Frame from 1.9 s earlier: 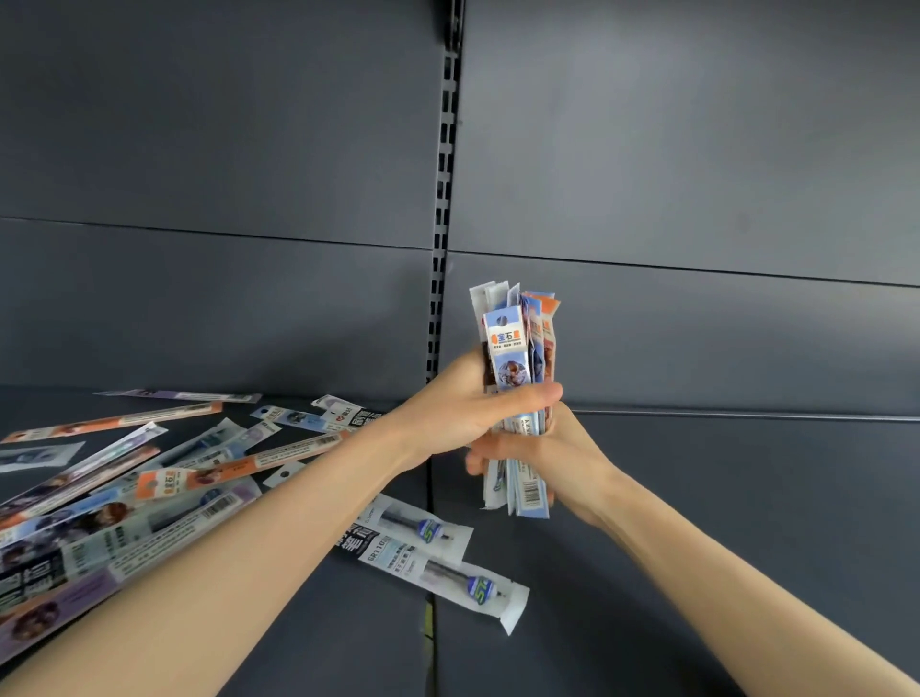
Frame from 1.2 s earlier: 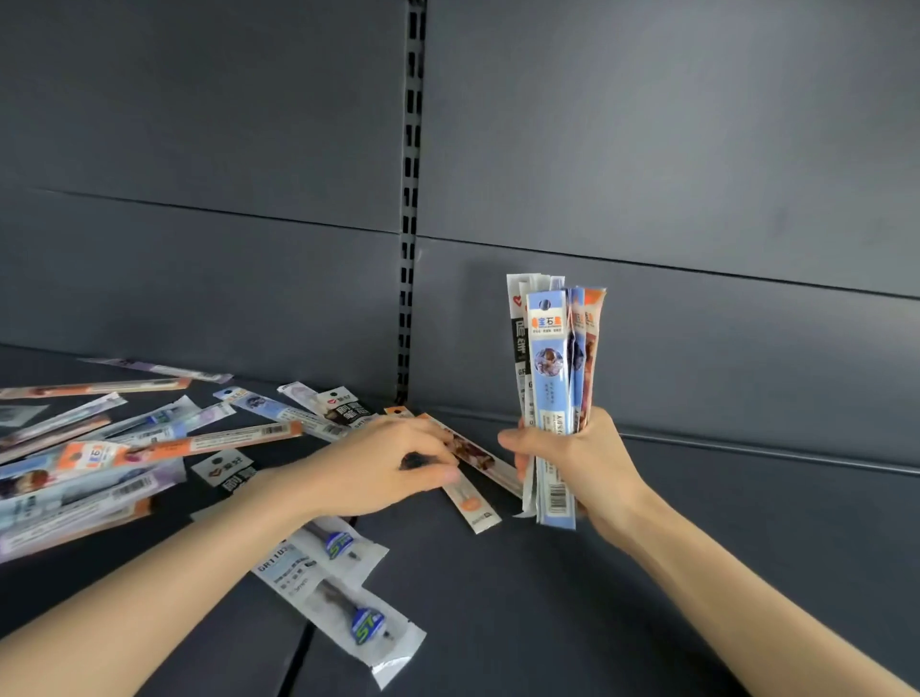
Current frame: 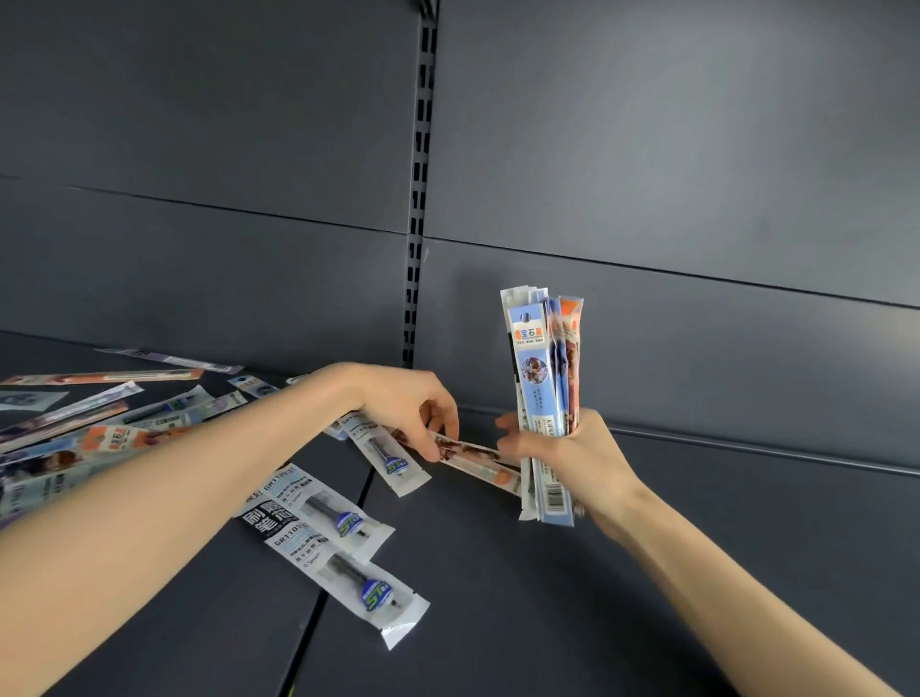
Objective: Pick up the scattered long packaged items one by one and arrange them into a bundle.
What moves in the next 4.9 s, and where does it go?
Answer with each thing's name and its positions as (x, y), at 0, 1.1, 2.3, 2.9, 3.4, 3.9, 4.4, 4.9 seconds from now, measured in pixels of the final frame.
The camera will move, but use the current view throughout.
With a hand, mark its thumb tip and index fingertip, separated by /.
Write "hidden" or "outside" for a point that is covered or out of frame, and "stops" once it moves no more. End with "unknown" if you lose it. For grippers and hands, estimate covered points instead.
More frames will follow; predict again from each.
bundle of long pen refill packets: (543, 402) (537, 388) (492, 417) (350, 454) (341, 457) (281, 428) (298, 374) (315, 375)
orange refill packet: (467, 460) (478, 396) hidden hidden hidden hidden hidden hidden
orange refill packet: (479, 448) (500, 382) hidden hidden hidden hidden hidden hidden
white and black refill packet: (325, 562) (325, 562) (325, 562) (325, 562) (323, 557) (243, 485) (220, 351) (230, 350)
white and black refill packet: (313, 502) (313, 502) (313, 502) (313, 502) (303, 519) (245, 456) (238, 370) (231, 372)
left hand: (442, 460)/(458, 445) (485, 369)/(500, 368) (543, 375)/(545, 367) (266, 522)/(308, 450) (257, 540)/(279, 502) (198, 442)/(228, 368) (231, 327)/(237, 323) (234, 332)/(230, 308)
right hand: (496, 436)/(500, 419) (468, 421)/(474, 392) (426, 482)/(437, 468) (304, 506)/(317, 532) (288, 515)/(315, 488) (215, 492)/(220, 460) (221, 412)/(242, 376) (252, 421)/(249, 406)

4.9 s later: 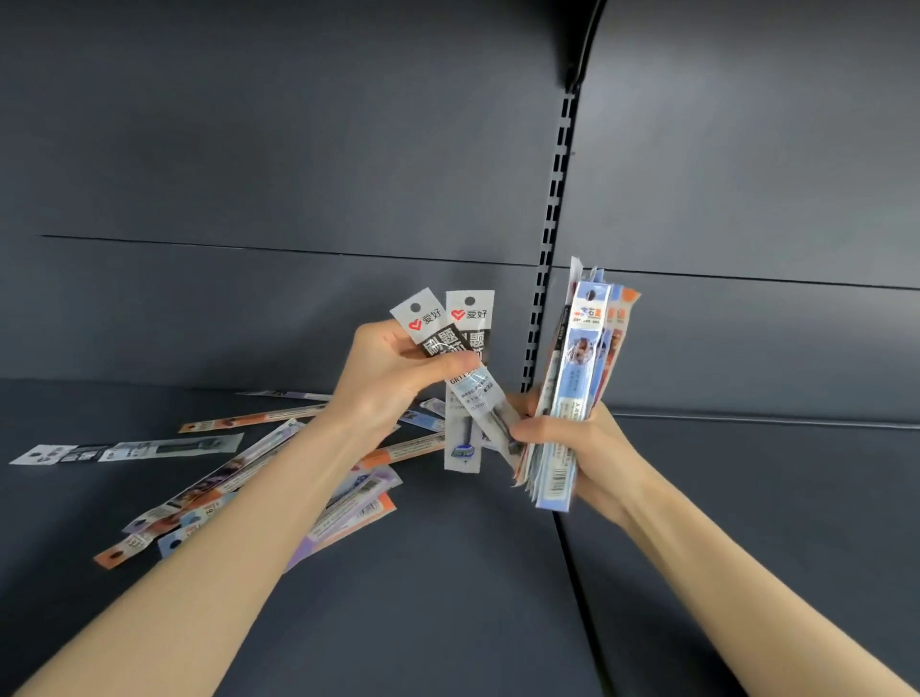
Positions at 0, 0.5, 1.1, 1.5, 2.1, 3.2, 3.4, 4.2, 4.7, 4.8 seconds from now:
bundle of long pen refill packets: (572, 388) (542, 400) (509, 422) (501, 426) (521, 422) (572, 404) (573, 404) (559, 399) stops
white and black refill packet: (467, 377) (470, 392) (475, 408) hidden hidden hidden hidden hidden hidden hidden
white and black refill packet: (466, 395) (462, 420) (465, 449) hidden hidden hidden hidden hidden hidden hidden
white and black refill packet: hidden hidden hidden hidden hidden (518, 482) (508, 474) (525, 427) stops
orange refill packet: (381, 456) (381, 456) (381, 456) (381, 456) (381, 456) (381, 456) (381, 456) (412, 444) (449, 436) (446, 434)
blue refill packet: (421, 420) (421, 420) (421, 420) (421, 420) (421, 420) (421, 420) (421, 420) (421, 420) (441, 435) (440, 433)
left hand: (475, 361)/(474, 341) (485, 377)/(485, 349) (536, 404)/(526, 354) (545, 401)/(537, 351) (557, 389)/(561, 367) (521, 438)/(479, 390) (522, 443)/(501, 388) (442, 453)/(432, 434) (458, 445)/(478, 439) (461, 446)/(476, 443)
right hand: (514, 432)/(519, 419) (488, 449)/(482, 424) (468, 478)/(464, 450) (453, 485)/(451, 460) (480, 471)/(492, 472) (536, 441)/(531, 435) (534, 440)/(530, 428) (515, 445)/(510, 414) (520, 447)/(520, 443) (514, 446)/(517, 438)

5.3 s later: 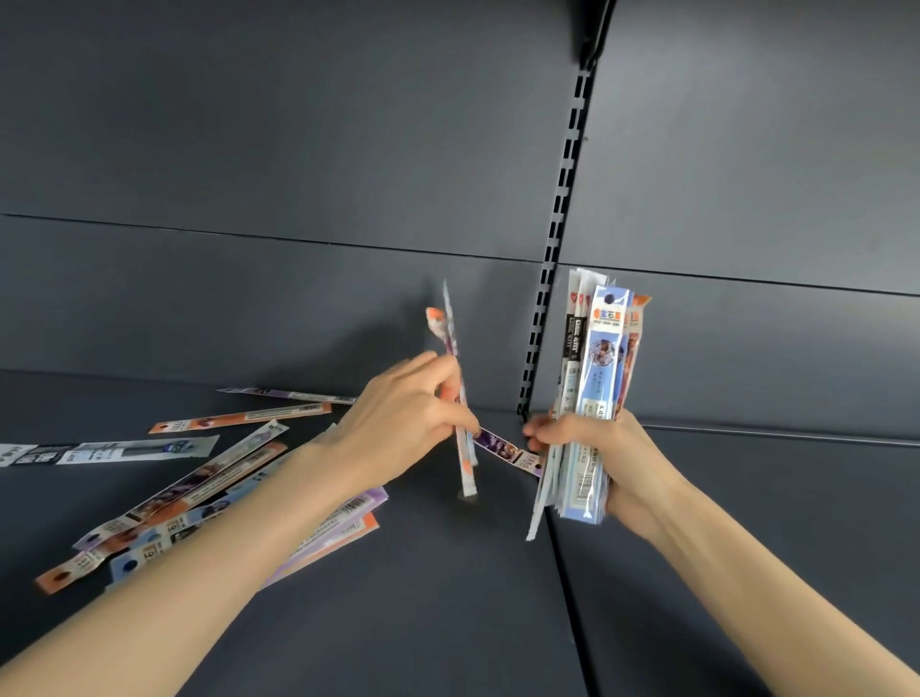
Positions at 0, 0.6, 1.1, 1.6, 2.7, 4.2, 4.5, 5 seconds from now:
bundle of long pen refill packets: (592, 398) (581, 404) (587, 397) (498, 435) (569, 415) (264, 359) (274, 364) (267, 333)
orange refill packet: (457, 402) (512, 415) (530, 405) hidden hidden hidden hidden hidden
blue refill packet: (459, 385) (524, 407) hidden hidden hidden hidden hidden hidden
purple refill packet: (499, 447) hidden hidden hidden (485, 474) (166, 334) (185, 333) (151, 304)
orange refill packet: (241, 418) (241, 418) (241, 418) (241, 418) (241, 418) (254, 417) (260, 410) (225, 373)
purple refill packet: (293, 395) (293, 395) (293, 395) (293, 395) (293, 395) (293, 395) (284, 406) (256, 369)
left hand: (458, 430)/(478, 426) (485, 430)/(531, 417) (510, 469)/(493, 421) (554, 416)/(531, 375) (477, 455)/(483, 436) (244, 413)/(269, 375) (242, 411)/(252, 406) (197, 360)/(191, 375)
right hand: (539, 440)/(531, 423) (518, 443)/(510, 402) (521, 436)/(523, 403) (448, 504)/(448, 470) (519, 461)/(526, 449) (217, 406)/(238, 393) (223, 409)/(247, 404) (212, 376)/(219, 352)

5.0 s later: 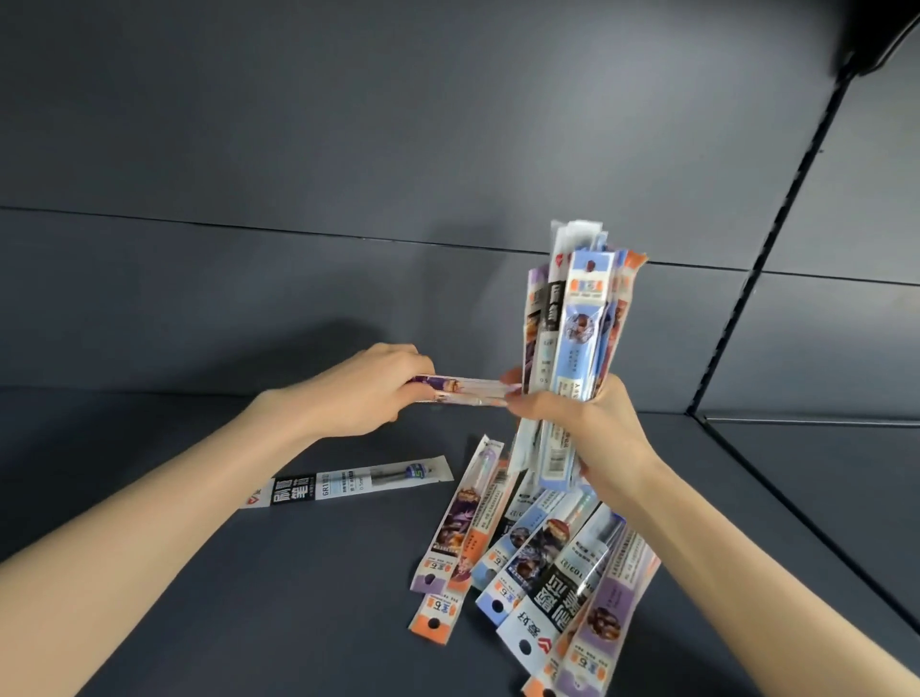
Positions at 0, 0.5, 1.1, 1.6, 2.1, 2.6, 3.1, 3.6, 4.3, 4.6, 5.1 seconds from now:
bundle of long pen refill packets: (572, 356) (485, 383) (378, 435) (310, 478) (403, 429) (445, 434) (584, 421) (798, 487) (770, 481) (753, 482) (763, 483)
purple refill packet: (533, 338) (435, 357) (324, 395) hidden hidden hidden hidden hidden hidden hidden hidden
orange refill packet: (448, 392) (394, 353) (302, 455) hidden hidden hidden hidden hidden hidden hidden hidden
purple refill packet: (453, 384) (403, 358) (312, 422) hidden hidden hidden hidden hidden hidden hidden hidden
white and black refill packet: (342, 483) (342, 483) (342, 483) (342, 483) (342, 483) (348, 489) (504, 396) (720, 469) (701, 467) hidden hidden
purple refill packet: (609, 606) (609, 606) (609, 606) (609, 606) (609, 606) (609, 606) (609, 606) (609, 606) (609, 606) (604, 559) (602, 525)
orange refill packet: (561, 650) (561, 650) (561, 650) (561, 650) (561, 650) (561, 650) (561, 650) (561, 650) (561, 650) (591, 564) (592, 526)
left hand: (438, 381)/(421, 396) (415, 376)/(402, 308) (311, 433)/(314, 363) (365, 462)/(362, 404) (357, 443)/(377, 397) (314, 487)/(327, 487) (470, 416)/(506, 379) (844, 465)/(811, 405) (692, 615)/(622, 518) (612, 589)/(578, 560) (589, 558)/(579, 516)
right hand: (508, 402)/(507, 377) (428, 448)/(423, 420) (307, 507)/(296, 452) (254, 563)/(243, 529) (329, 512)/(351, 487) (377, 479)/(398, 456) (524, 502)/(517, 458) (722, 558)/(707, 514) (711, 553)/(715, 532) (689, 535)/(704, 516) (691, 532)/(705, 505)

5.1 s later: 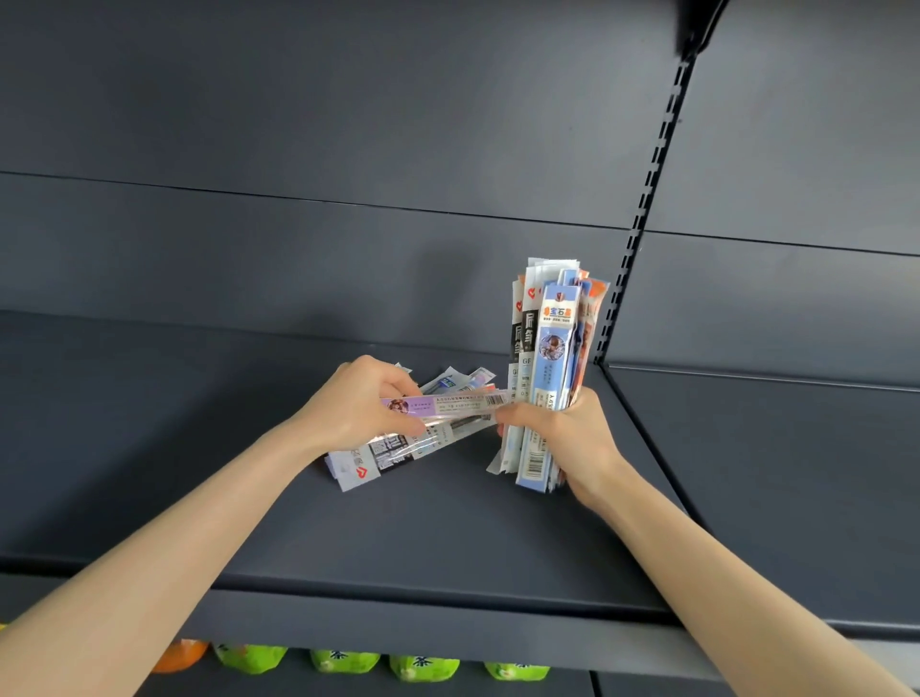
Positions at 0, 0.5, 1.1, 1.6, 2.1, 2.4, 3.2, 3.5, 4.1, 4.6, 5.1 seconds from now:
bundle of long pen refill packets: (548, 374) (564, 367) (585, 355) (529, 365) (525, 367) (522, 379) (541, 374) (544, 375) (572, 343) (542, 365) (531, 370)
purple refill packet: (434, 405) (453, 388) (446, 385) (472, 340) (477, 337) hidden hidden hidden hidden hidden hidden
orange refill packet: (438, 414) (462, 394) (460, 370) (453, 335) (491, 332) hidden hidden hidden hidden hidden hidden
white and black refill packet: (410, 444) (410, 444) (410, 444) (410, 444) (410, 444) (410, 444) (410, 444) (422, 431) (435, 389) (467, 334) (476, 371)
left hand: (424, 431)/(426, 403) (454, 404)/(465, 383) (437, 387)/(437, 382) (485, 329)/(463, 247) (555, 347)/(555, 323) (563, 385)/(555, 330) (454, 427)/(441, 381) (423, 444)/(411, 426) (423, 393)/(437, 384) (488, 323)/(440, 268) (500, 356)/(500, 340)
right hand: (493, 410)/(500, 388) (505, 398)/(515, 375) (515, 391)/(521, 358) (480, 418)/(475, 383) (483, 417)/(479, 374) (481, 427)/(478, 362) (492, 415)/(495, 386) (490, 407)/(500, 388) (508, 383)/(520, 367) (491, 395)/(497, 367) (481, 411)/(477, 378)

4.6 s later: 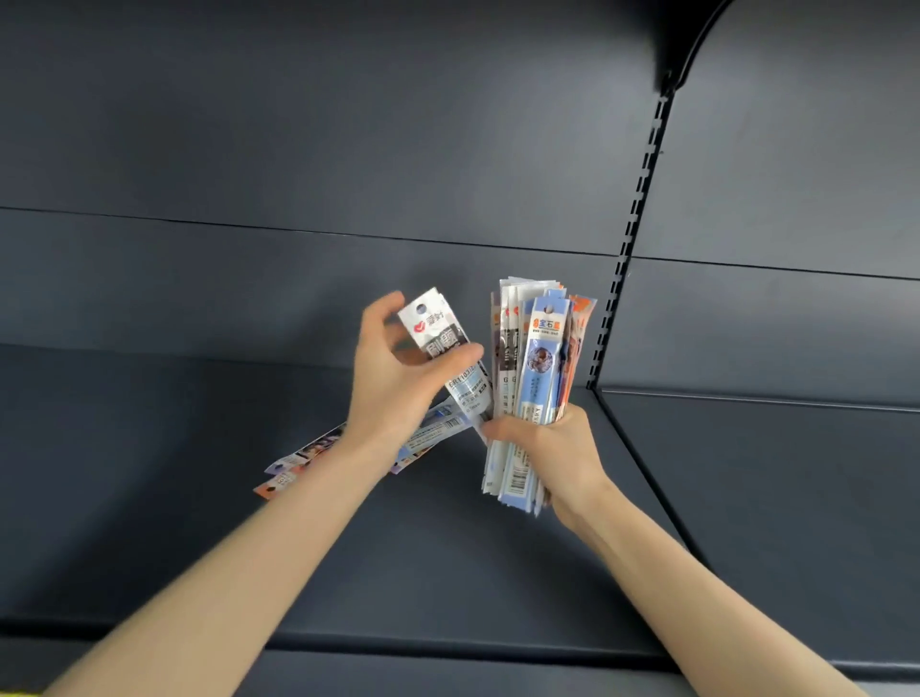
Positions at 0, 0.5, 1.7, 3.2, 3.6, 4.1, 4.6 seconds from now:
bundle of long pen refill packets: (533, 395) (522, 400) (438, 378) (407, 358) (356, 363) (345, 380) (458, 386)
white and black refill packet: (457, 366) (468, 402) (381, 372) hidden hidden hidden hidden
orange refill packet: (309, 467) (309, 467) (309, 467) (278, 318) (280, 332) hidden hidden
purple refill packet: (316, 447) (316, 447) (316, 447) (280, 331) (284, 337) hidden hidden
left hand: (477, 355)/(429, 300) (491, 388)/(491, 371) (397, 388)/(395, 367) (322, 331)/(330, 334) (325, 337)/(344, 329) (372, 372)/(384, 351) (426, 402)/(426, 373)
right hand: (483, 426)/(488, 398) (472, 444)/(468, 410) (401, 426)/(400, 404) (360, 383)/(368, 361) (319, 405)/(314, 378) (302, 426)/(306, 386) (423, 427)/(419, 412)

